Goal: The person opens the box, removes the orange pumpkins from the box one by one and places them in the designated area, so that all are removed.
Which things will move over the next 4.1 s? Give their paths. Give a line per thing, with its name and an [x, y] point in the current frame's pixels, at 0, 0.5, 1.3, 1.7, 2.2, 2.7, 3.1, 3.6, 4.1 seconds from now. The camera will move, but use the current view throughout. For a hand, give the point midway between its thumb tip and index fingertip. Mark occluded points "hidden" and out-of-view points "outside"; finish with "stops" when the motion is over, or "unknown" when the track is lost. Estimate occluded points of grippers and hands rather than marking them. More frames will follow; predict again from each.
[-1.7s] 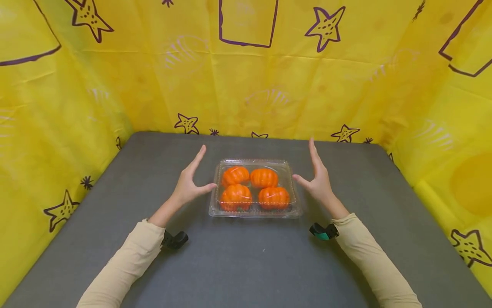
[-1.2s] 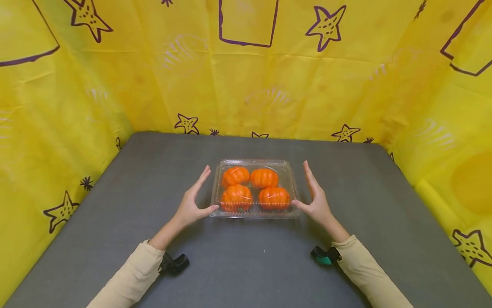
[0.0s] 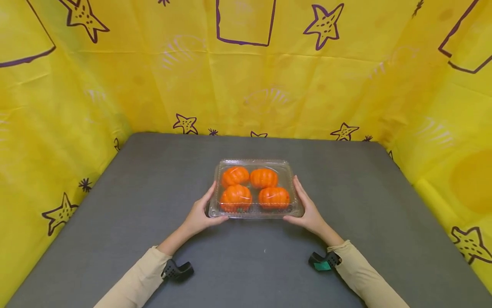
clear plastic clamshell box: [255, 189] [255, 189] [256, 187] [257, 187] [257, 187] [257, 185] [257, 178] stops
right hand: [286, 200] [286, 201] [288, 200] [287, 199] [288, 198] [293, 184] [294, 162] [288, 149] [286, 155]

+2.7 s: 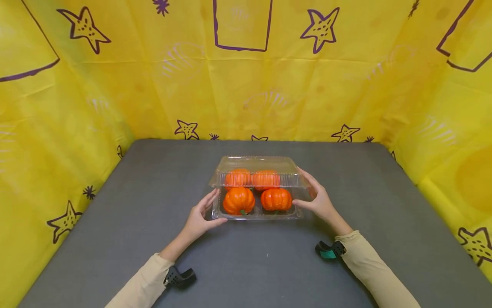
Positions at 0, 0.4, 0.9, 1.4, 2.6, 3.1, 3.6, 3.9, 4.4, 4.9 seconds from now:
clear plastic clamshell box: [257, 188] [257, 181] [257, 177] [257, 180] stops
right hand: [294, 187] [294, 165] [288, 152] [286, 158] [287, 159] [289, 161] [281, 193] [281, 202] [278, 207] [277, 206]

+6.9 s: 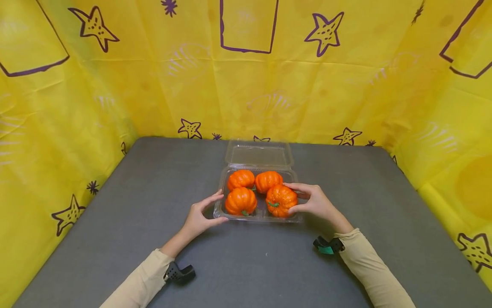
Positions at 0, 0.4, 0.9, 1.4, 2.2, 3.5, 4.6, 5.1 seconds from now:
small orange pumpkin: [281, 201] [284, 200] [286, 200] [288, 196] [296, 184] [320, 174] [316, 180] [316, 181]
right hand: [284, 200] [288, 197] [292, 202] [292, 195] [300, 182] [327, 178] [322, 183] [321, 182]

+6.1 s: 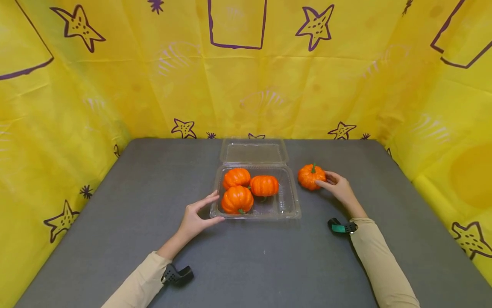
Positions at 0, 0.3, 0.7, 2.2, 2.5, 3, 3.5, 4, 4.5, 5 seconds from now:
right hand: [319, 177] [324, 170] [322, 164] [279, 176] [271, 181] [268, 189] [262, 191] [264, 188] stops

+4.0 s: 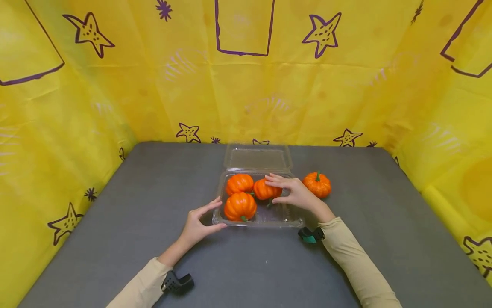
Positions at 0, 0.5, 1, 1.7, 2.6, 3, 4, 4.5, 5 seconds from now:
small orange pumpkin: [268, 189] [266, 190] [266, 191] [269, 187] [276, 185] [279, 183] [319, 178] [338, 178] [352, 178]
right hand: [267, 195] [267, 192] [267, 193] [269, 190] [279, 183] [285, 178] [327, 176] [349, 177] [361, 178]

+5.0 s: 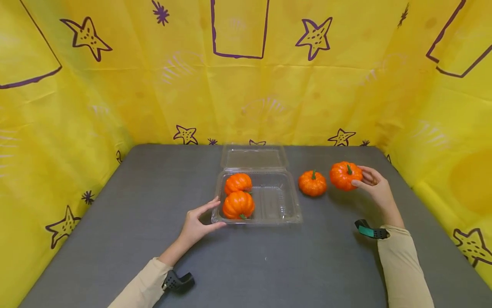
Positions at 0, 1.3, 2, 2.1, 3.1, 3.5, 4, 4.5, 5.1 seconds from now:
small orange pumpkin: [346, 175] [343, 185] stops
right hand: [355, 175] [352, 182] [355, 182] [356, 183] [359, 178] [355, 165] [332, 165] [295, 167] [247, 189]

